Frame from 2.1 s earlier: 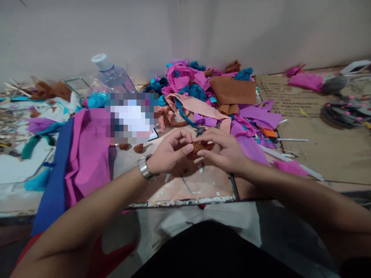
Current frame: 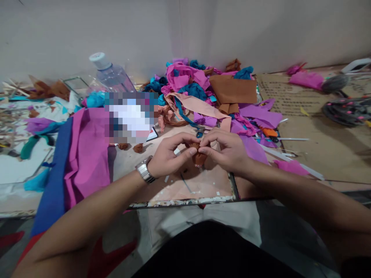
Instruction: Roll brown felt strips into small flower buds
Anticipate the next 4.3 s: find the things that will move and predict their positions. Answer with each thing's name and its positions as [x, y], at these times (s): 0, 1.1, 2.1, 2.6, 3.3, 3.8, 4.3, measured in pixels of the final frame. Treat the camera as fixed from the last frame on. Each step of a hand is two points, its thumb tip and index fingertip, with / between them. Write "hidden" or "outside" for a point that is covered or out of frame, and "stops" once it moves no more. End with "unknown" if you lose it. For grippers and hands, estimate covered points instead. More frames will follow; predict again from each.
small brown felt strip: [198, 154] [195, 153] [198, 140] [198, 141] [199, 149] stops
left hand: [196, 152]/[200, 142] [194, 147]/[192, 137] [189, 136]/[185, 142] [192, 134]/[188, 149] [195, 150]/[198, 136] [195, 148]/[199, 140] [198, 150]/[201, 140]
right hand: [199, 150]/[202, 148] [199, 157]/[197, 143] [202, 147]/[205, 136] [202, 146]/[204, 136] [198, 150]/[201, 140] [198, 150]/[202, 143] [198, 147]/[204, 144]

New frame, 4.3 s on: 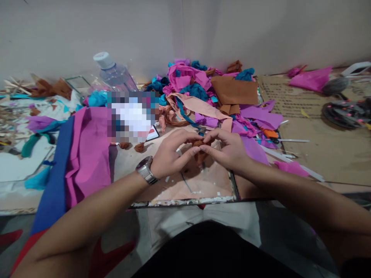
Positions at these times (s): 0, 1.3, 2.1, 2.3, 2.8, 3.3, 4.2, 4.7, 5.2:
small brown felt strip: [199, 151] [197, 155] [198, 157] [198, 156] [198, 152] [194, 142] [200, 147] stops
left hand: [199, 150]/[203, 140] [196, 150]/[201, 148] [195, 148]/[197, 144] [195, 149]/[198, 145] [194, 143]/[194, 141] [187, 134]/[189, 130] [192, 146]/[198, 142] [192, 144]/[198, 141] [196, 149]/[200, 141]
right hand: [200, 147]/[205, 144] [197, 151]/[203, 151] [200, 152]/[202, 150] [200, 149]/[203, 150] [204, 156]/[205, 149] [204, 153]/[204, 146] [207, 154]/[203, 154] [210, 155]/[205, 154] [202, 150]/[204, 149]

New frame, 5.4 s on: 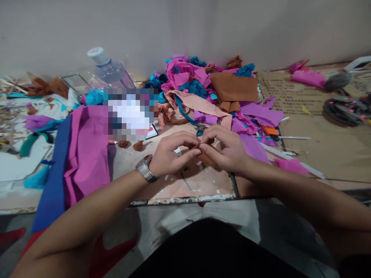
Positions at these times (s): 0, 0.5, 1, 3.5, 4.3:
small brown felt strip: [203, 155] [201, 149] [200, 149] [200, 145] [196, 145]
left hand: [199, 154]/[200, 148] [197, 153]/[199, 142] [196, 153]/[194, 147] [192, 145]/[191, 136] [199, 153]/[199, 145]
right hand: [202, 147]/[204, 147] [204, 146]/[206, 148] [202, 147]/[205, 147] [195, 190]/[194, 195] [201, 147]/[202, 147]

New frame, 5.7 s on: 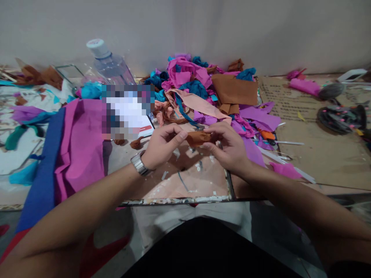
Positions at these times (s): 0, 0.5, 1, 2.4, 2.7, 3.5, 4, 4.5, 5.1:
small brown felt strip: [198, 138] [199, 138] [199, 135] [195, 145] [196, 141] [194, 148] [193, 155] [197, 146] [198, 146]
left hand: [188, 133]/[184, 140] [192, 133]/[186, 139] [195, 139]/[187, 144] [193, 153]/[198, 145] [194, 148]/[195, 146] [199, 157]/[197, 145] [193, 160]/[197, 154] [197, 152]/[199, 153] [200, 159]/[194, 139]
right hand: [204, 145]/[204, 132] [206, 143]/[205, 130] [206, 141]/[207, 128] [198, 150]/[196, 140] [201, 144]/[199, 135] [198, 151]/[194, 142] [196, 161]/[190, 149] [202, 152]/[198, 142] [199, 151]/[196, 142]

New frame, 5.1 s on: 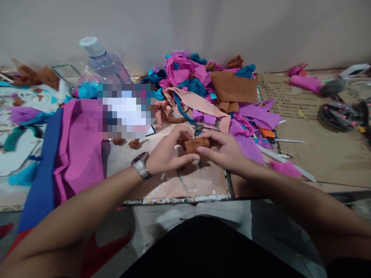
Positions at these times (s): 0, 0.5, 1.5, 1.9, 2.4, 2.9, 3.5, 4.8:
left hand: [199, 158]/[192, 138] [198, 154]/[193, 141] [198, 154]/[195, 137] [194, 150]/[198, 146] [196, 148]/[191, 145] [197, 147]/[188, 144] [196, 154]/[197, 142] [200, 149]/[194, 159]
right hand: [197, 150]/[195, 141] [197, 148]/[196, 139] [199, 145]/[198, 137] [198, 146]/[196, 139] [197, 147]/[195, 142] [195, 152]/[193, 146] [197, 148]/[197, 143] [198, 155]/[197, 148]

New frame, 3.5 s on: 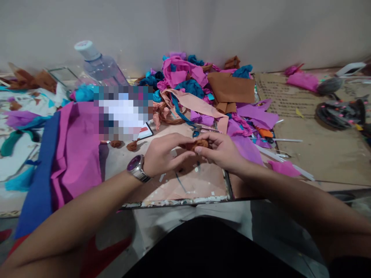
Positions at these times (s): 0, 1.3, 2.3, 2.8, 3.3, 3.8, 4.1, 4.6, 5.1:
small brown felt strip: [200, 144] [201, 149] [202, 149] [201, 144] [200, 145] [193, 147] [191, 143] hidden hidden
left hand: [194, 156]/[195, 143] [198, 150]/[192, 161] [199, 152]/[192, 160] [199, 150]/[192, 153] [200, 154]/[193, 155] [195, 155]/[201, 141] [192, 149]/[196, 140] [194, 146]/[196, 146] [196, 146]/[194, 150]
right hand: [194, 150]/[195, 144] [195, 156]/[195, 150] [196, 156]/[196, 150] [195, 155]/[195, 144] [194, 156]/[196, 153] [195, 152]/[197, 157] [195, 149]/[197, 146] [196, 150]/[193, 149] [198, 153]/[191, 153]

